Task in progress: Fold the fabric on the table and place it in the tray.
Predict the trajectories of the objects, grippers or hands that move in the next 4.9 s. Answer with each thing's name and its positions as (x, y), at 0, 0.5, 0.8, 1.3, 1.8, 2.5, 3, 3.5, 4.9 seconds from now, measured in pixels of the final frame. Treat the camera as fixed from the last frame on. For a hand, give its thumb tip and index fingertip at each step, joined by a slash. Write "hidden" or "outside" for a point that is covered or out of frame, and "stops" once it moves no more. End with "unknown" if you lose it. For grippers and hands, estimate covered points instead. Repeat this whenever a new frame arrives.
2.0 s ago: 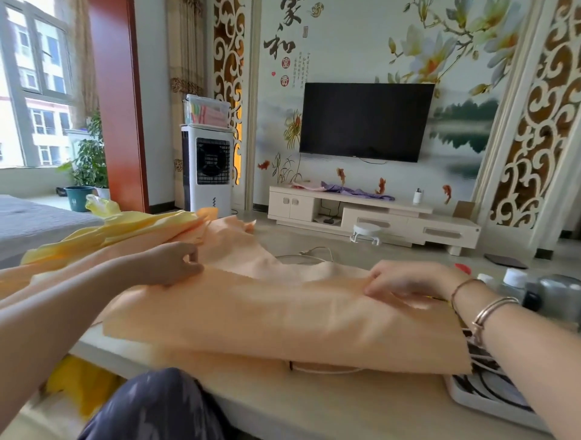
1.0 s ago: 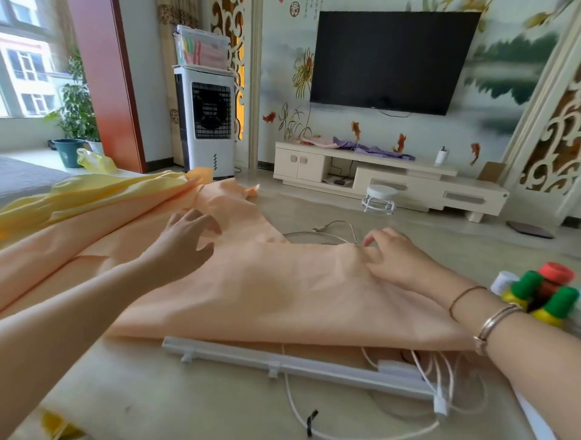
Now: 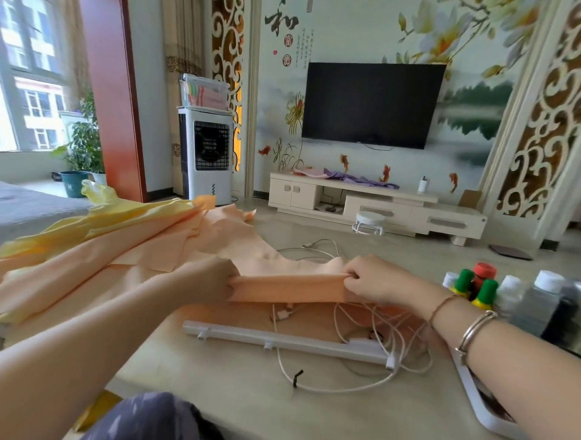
peach fabric sheet: (290, 286) (281, 276) (285, 278) (271, 277) (269, 277) (267, 276) (266, 272) (270, 273) (246, 276)
left hand: (227, 289)/(227, 296) (226, 261)/(218, 267) (230, 267)/(228, 256) (311, 283)/(307, 269) (317, 287)/(325, 267) (340, 286)/(337, 273) (269, 228)/(287, 263) (270, 262)/(275, 255) (196, 272)/(173, 273)
right hand: (351, 279)/(360, 285) (333, 250)/(335, 255) (331, 257)/(336, 257) (330, 265)/(328, 253) (385, 299)/(372, 285) (362, 263)/(354, 256) (326, 281)/(295, 254) (300, 259)/(299, 249) (264, 281)/(274, 263)

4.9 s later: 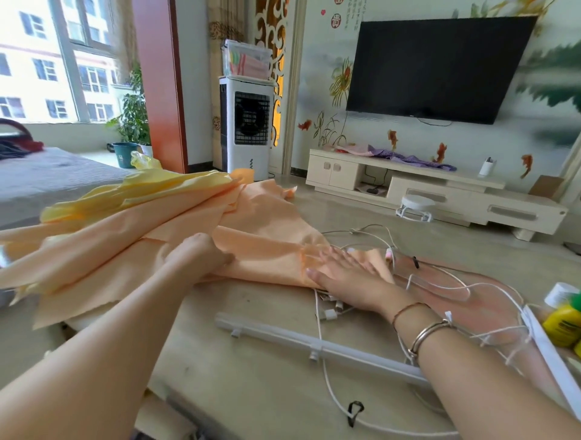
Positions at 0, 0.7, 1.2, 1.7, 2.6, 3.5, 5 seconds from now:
peach fabric sheet: (286, 261) (330, 256) (355, 264) (360, 270) outside outside outside
left hand: (231, 253)/(207, 251) (334, 235)/(329, 220) (327, 283)/(344, 261) (339, 291)/(360, 295) outside outside outside
right hand: (307, 270)/(319, 249) (333, 253)/(322, 247) (379, 256)/(380, 248) (385, 282)/(392, 274) outside outside outside

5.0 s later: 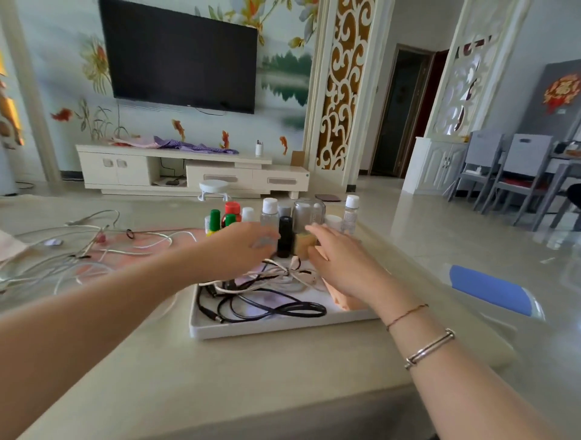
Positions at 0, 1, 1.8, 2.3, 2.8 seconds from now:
left hand: (275, 243)/(286, 238) outside outside outside outside
right hand: (307, 244)/(302, 224) outside outside outside/(11, 147) (38, 145)/(9, 157)

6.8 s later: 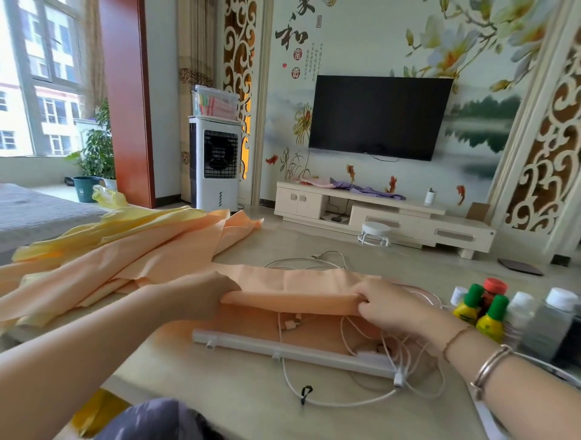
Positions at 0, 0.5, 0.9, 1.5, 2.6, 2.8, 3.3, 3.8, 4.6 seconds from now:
peach fabric sheet: (290, 295) (278, 296) (269, 296) (281, 291) (251, 288) (253, 292) (243, 291) (240, 293) (223, 293)
right hand: (364, 304)/(365, 308) (370, 280)/(366, 285) (343, 267)/(348, 268) (359, 275)/(362, 268) (299, 248)/(310, 233) (281, 258)/(293, 244) (278, 257)/(275, 257) (253, 285)/(264, 271) (236, 300)/(242, 278)

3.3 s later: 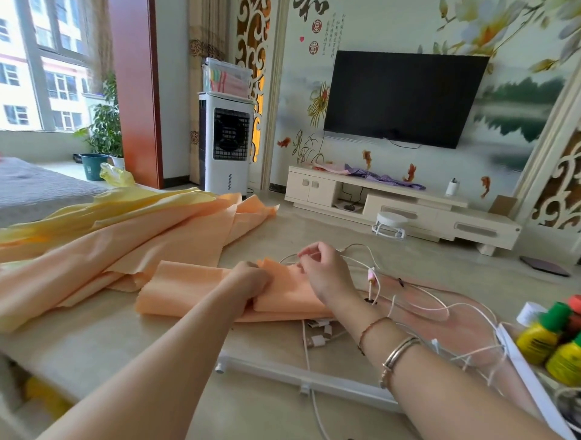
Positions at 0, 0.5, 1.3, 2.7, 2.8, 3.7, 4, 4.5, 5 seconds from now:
peach fabric sheet: (259, 292) (256, 294) (233, 296) (316, 285) (317, 287) (416, 262) outside outside outside
left hand: (268, 280)/(271, 282) (235, 262)/(240, 264) (191, 282)/(166, 282) (282, 304)/(308, 278) (267, 308)/(309, 283) (353, 282)/(374, 269) outside outside outside
right hand: (303, 254)/(299, 254) (271, 286)/(283, 268) (251, 305)/(258, 276) (343, 282)/(346, 262) (348, 283)/(351, 264) (395, 231)/(399, 219) outside outside outside

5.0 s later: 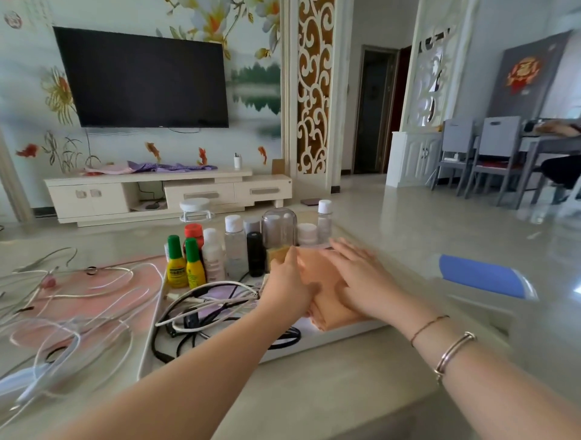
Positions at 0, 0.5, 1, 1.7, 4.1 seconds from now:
left hand: (318, 283)/(296, 244) (301, 277)/(303, 270) (111, 262)/(124, 263) outside unknown
right hand: (341, 279)/(319, 241) (319, 277)/(307, 259) (179, 252)/(164, 220) outside unknown

